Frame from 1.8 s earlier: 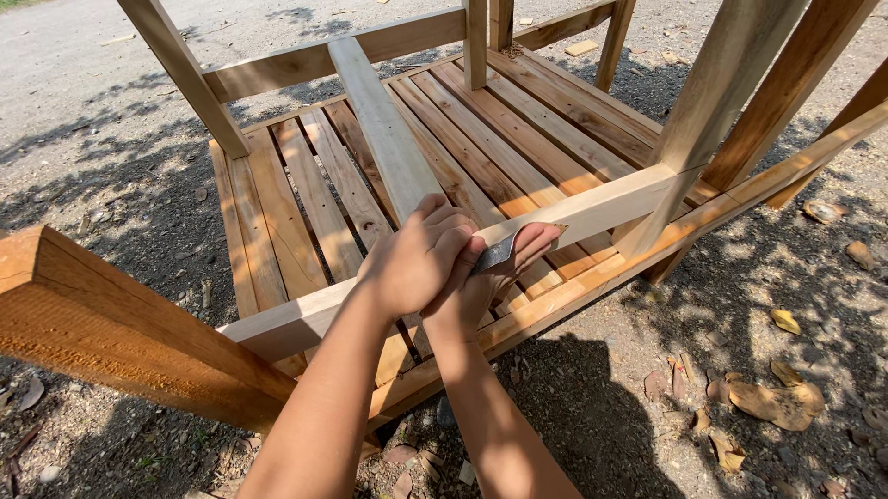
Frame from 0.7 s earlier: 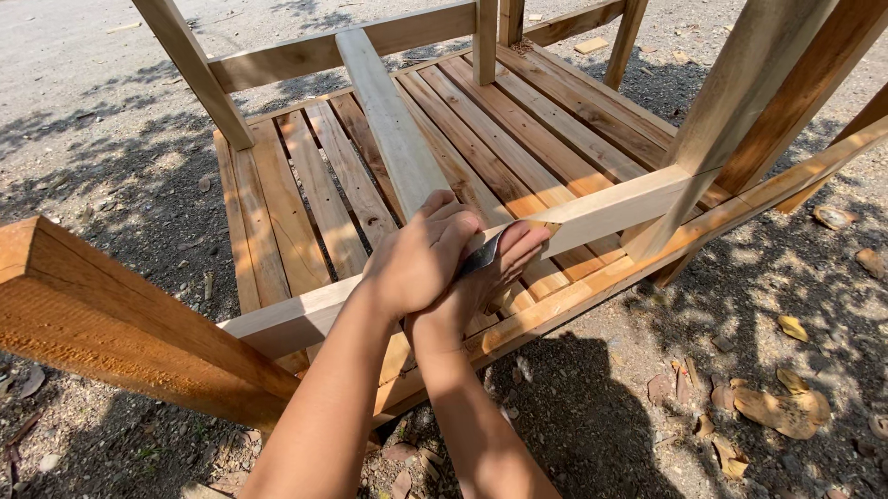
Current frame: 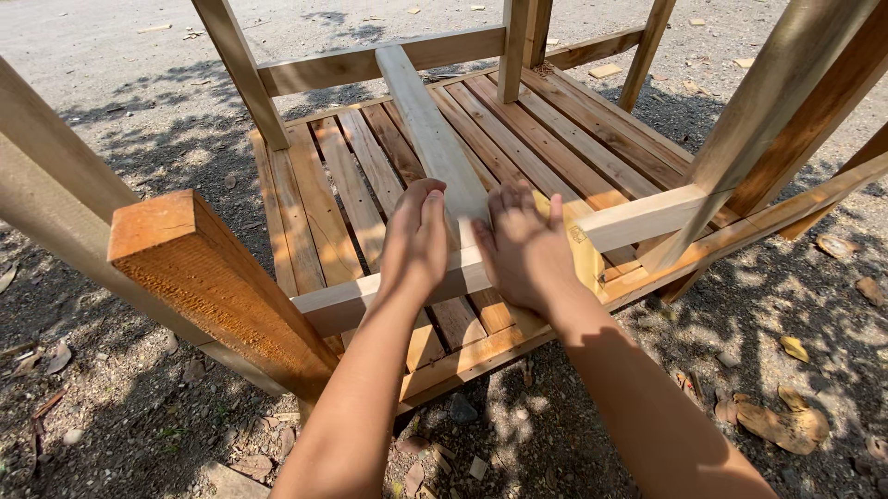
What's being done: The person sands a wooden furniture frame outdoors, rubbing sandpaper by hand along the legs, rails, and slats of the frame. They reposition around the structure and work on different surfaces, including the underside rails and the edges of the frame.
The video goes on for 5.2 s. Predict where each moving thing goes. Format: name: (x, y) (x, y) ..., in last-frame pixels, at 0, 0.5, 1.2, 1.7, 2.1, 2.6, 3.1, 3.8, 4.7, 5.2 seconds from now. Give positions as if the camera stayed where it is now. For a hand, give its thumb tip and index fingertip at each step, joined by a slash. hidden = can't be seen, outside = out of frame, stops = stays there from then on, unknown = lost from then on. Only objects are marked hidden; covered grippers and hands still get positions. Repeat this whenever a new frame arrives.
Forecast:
yellow-backed sandpaper sheet: (566, 249) (515, 255) (641, 236) (665, 192) (555, 225) (506, 236) (490, 237) (512, 222) (393, 270) (480, 224)
left hand: (433, 192)/(439, 184) (417, 209)/(421, 203) (459, 268)/(411, 271) (516, 244)/(464, 269) (501, 223)/(475, 240) (449, 221)/(433, 232) (419, 229)/(405, 228) (515, 247)/(513, 193) (451, 266)/(451, 206) (538, 209)/(545, 155)
right hand: (481, 228)/(499, 193) (444, 272)/(445, 225) (600, 250)/(585, 199) (611, 209)/(605, 187) (522, 256)/(498, 215) (484, 254)/(472, 208) (465, 250)/(447, 202) (578, 261)/(536, 198) (573, 195)/(564, 170) (563, 189)/(556, 168)

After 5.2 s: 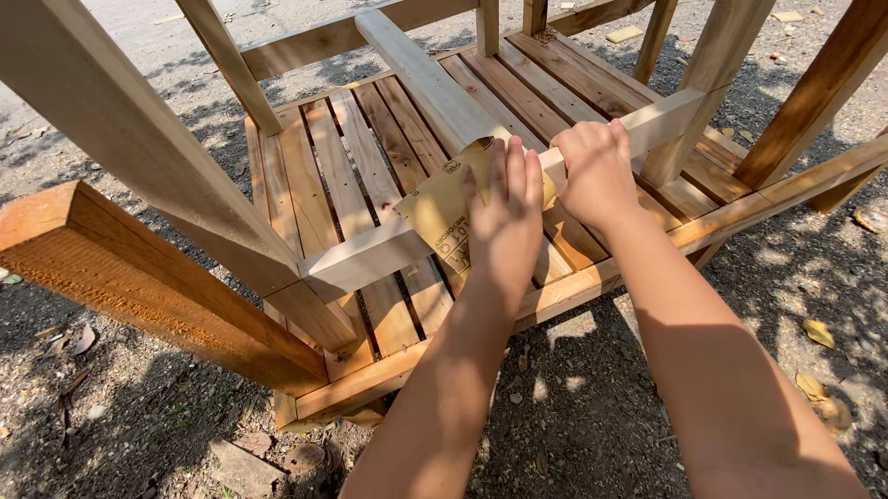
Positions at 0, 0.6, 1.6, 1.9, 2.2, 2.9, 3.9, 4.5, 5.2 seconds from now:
yellow-backed sandpaper sheet: (465, 205) (383, 253) (388, 238) (397, 234) (393, 253) (433, 187) (396, 217) (435, 198) (432, 203)
left hand: (526, 188)/(530, 129) (415, 241)/(414, 186) (395, 259)/(386, 213) (398, 248)/(387, 212) (407, 254)/(385, 209) (440, 211)/(413, 173) (395, 246)/(382, 213) (448, 224)/(432, 190) (375, 274)/(357, 199)
right hand: (559, 165)/(550, 143) (555, 175)/(547, 143) (555, 163)/(544, 136) (554, 161)/(543, 134) (520, 206)/(511, 140) (453, 230)/(419, 186) (412, 208)/(403, 193) (457, 210)/(444, 183) (420, 235)/(388, 187)

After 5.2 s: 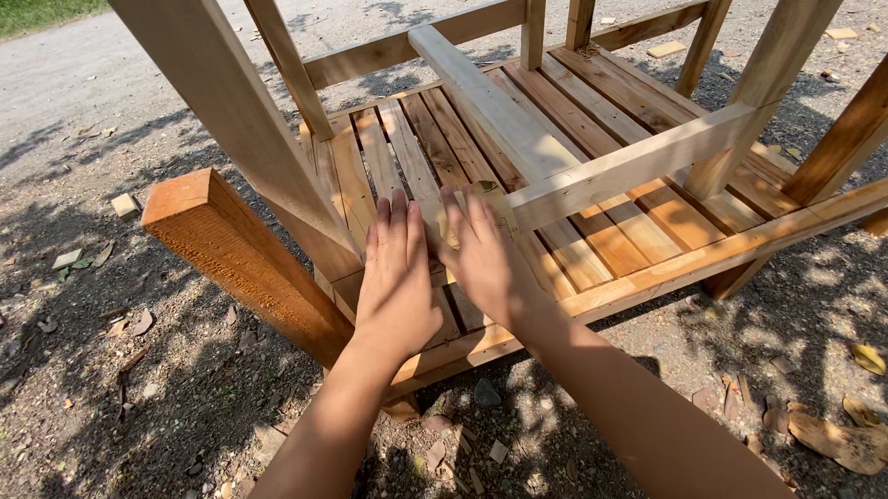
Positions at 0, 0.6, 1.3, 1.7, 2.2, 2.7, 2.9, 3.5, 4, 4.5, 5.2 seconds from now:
yellow-backed sandpaper sheet: (476, 216) (471, 227) (468, 229) (498, 230) (525, 224) (544, 221) (523, 235) (600, 200) (607, 196) (552, 213) (606, 206)
left hand: (419, 282)/(406, 211) (415, 267)/(357, 219) (425, 280)/(379, 230) (446, 253)/(429, 223) (485, 236)/(473, 236) (491, 220)/(483, 235) (483, 218)/(485, 229) (477, 222)/(475, 227) (474, 224)/(471, 224) (471, 225)/(467, 230) (479, 215)/(473, 219)
right hand: (462, 247)/(435, 200) (427, 256)/(412, 204) (445, 268)/(420, 227) (454, 260)/(481, 210) (496, 214)/(560, 201) (523, 214)/(573, 205) (512, 215)/(568, 208) (585, 186)/(619, 191) (602, 172)/(614, 177) (536, 198)/(594, 192) (601, 185)/(600, 182)

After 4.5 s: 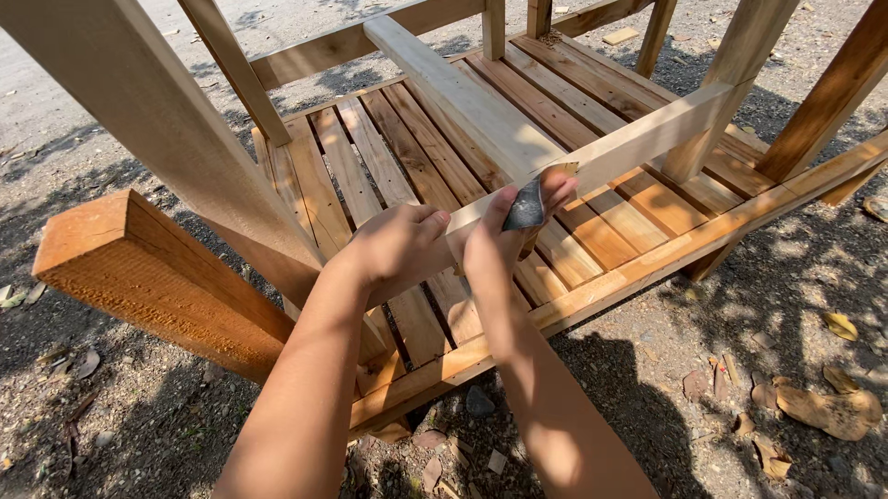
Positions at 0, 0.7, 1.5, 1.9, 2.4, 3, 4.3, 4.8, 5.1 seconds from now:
yellow-backed sandpaper sheet: (530, 204) (582, 193) (526, 214) (489, 225) (443, 253) (442, 249) (500, 212) (427, 272) (418, 277)
left hand: (447, 222)/(442, 228) (455, 211)/(448, 216) (423, 200)/(451, 218) (421, 196)/(451, 217) (426, 202)/(443, 217) (437, 222)/(434, 209) (455, 225)/(433, 212) (411, 285)/(387, 228) (410, 295)/(357, 232)
right hand: (513, 189)/(570, 179) (577, 172)/(574, 170) (499, 200)/(550, 203) (468, 210)/(531, 201) (417, 237)/(481, 218) (427, 225)/(486, 202) (473, 206)/(531, 177) (340, 299)/(363, 248) (346, 292)/(364, 239)

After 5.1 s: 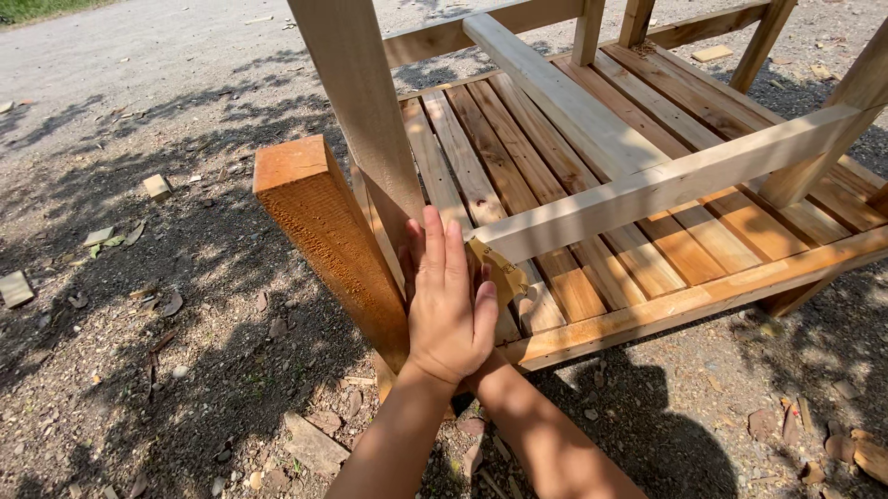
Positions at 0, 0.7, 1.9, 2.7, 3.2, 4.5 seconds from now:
yellow-backed sandpaper sheet: (491, 270) (469, 246) (435, 207) (449, 238) (463, 281) (451, 264)
left hand: (488, 285)/(450, 217) (510, 271)/(488, 201) (418, 250)/(366, 189) (424, 282)/(373, 229) unknown
right hand: (419, 274)/(446, 226) (417, 258)/(443, 206) (406, 228)/(437, 168) (434, 291)/(444, 275) (436, 302)/(442, 289) (424, 298)/(429, 274)

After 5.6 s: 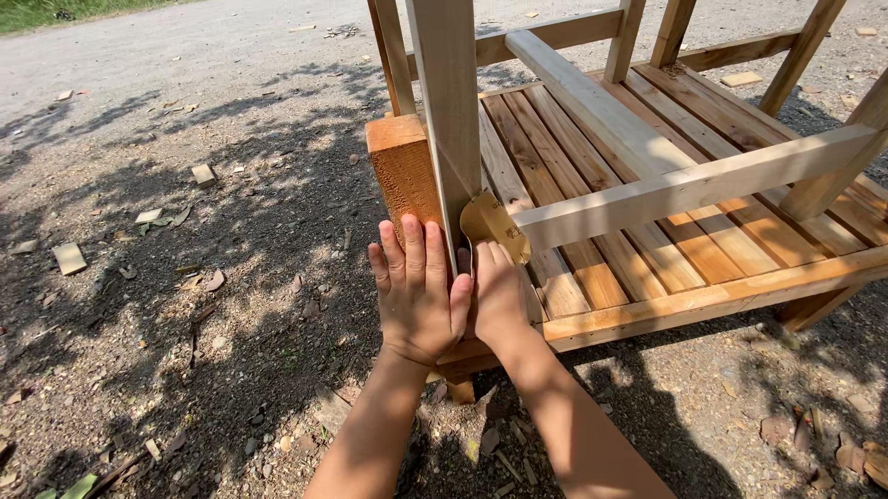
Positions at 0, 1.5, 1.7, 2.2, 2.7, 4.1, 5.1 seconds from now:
yellow-backed sandpaper sheet: (491, 236) (576, 222) (604, 209) (739, 192) (725, 208) (562, 258) (487, 279)
left hand: (460, 274)/(425, 223) (492, 276)/(470, 223) (526, 275)/(517, 220) (574, 239)/(532, 240) (595, 221)/(573, 233) (539, 200)/(558, 226) (527, 179)/(543, 206)
right hand: (467, 261)/(474, 260) (531, 239)/(523, 201) (556, 243)/(552, 195) (723, 213)/(702, 160) (675, 210)/(731, 199) (569, 243)/(538, 224) (475, 249)/(529, 228)

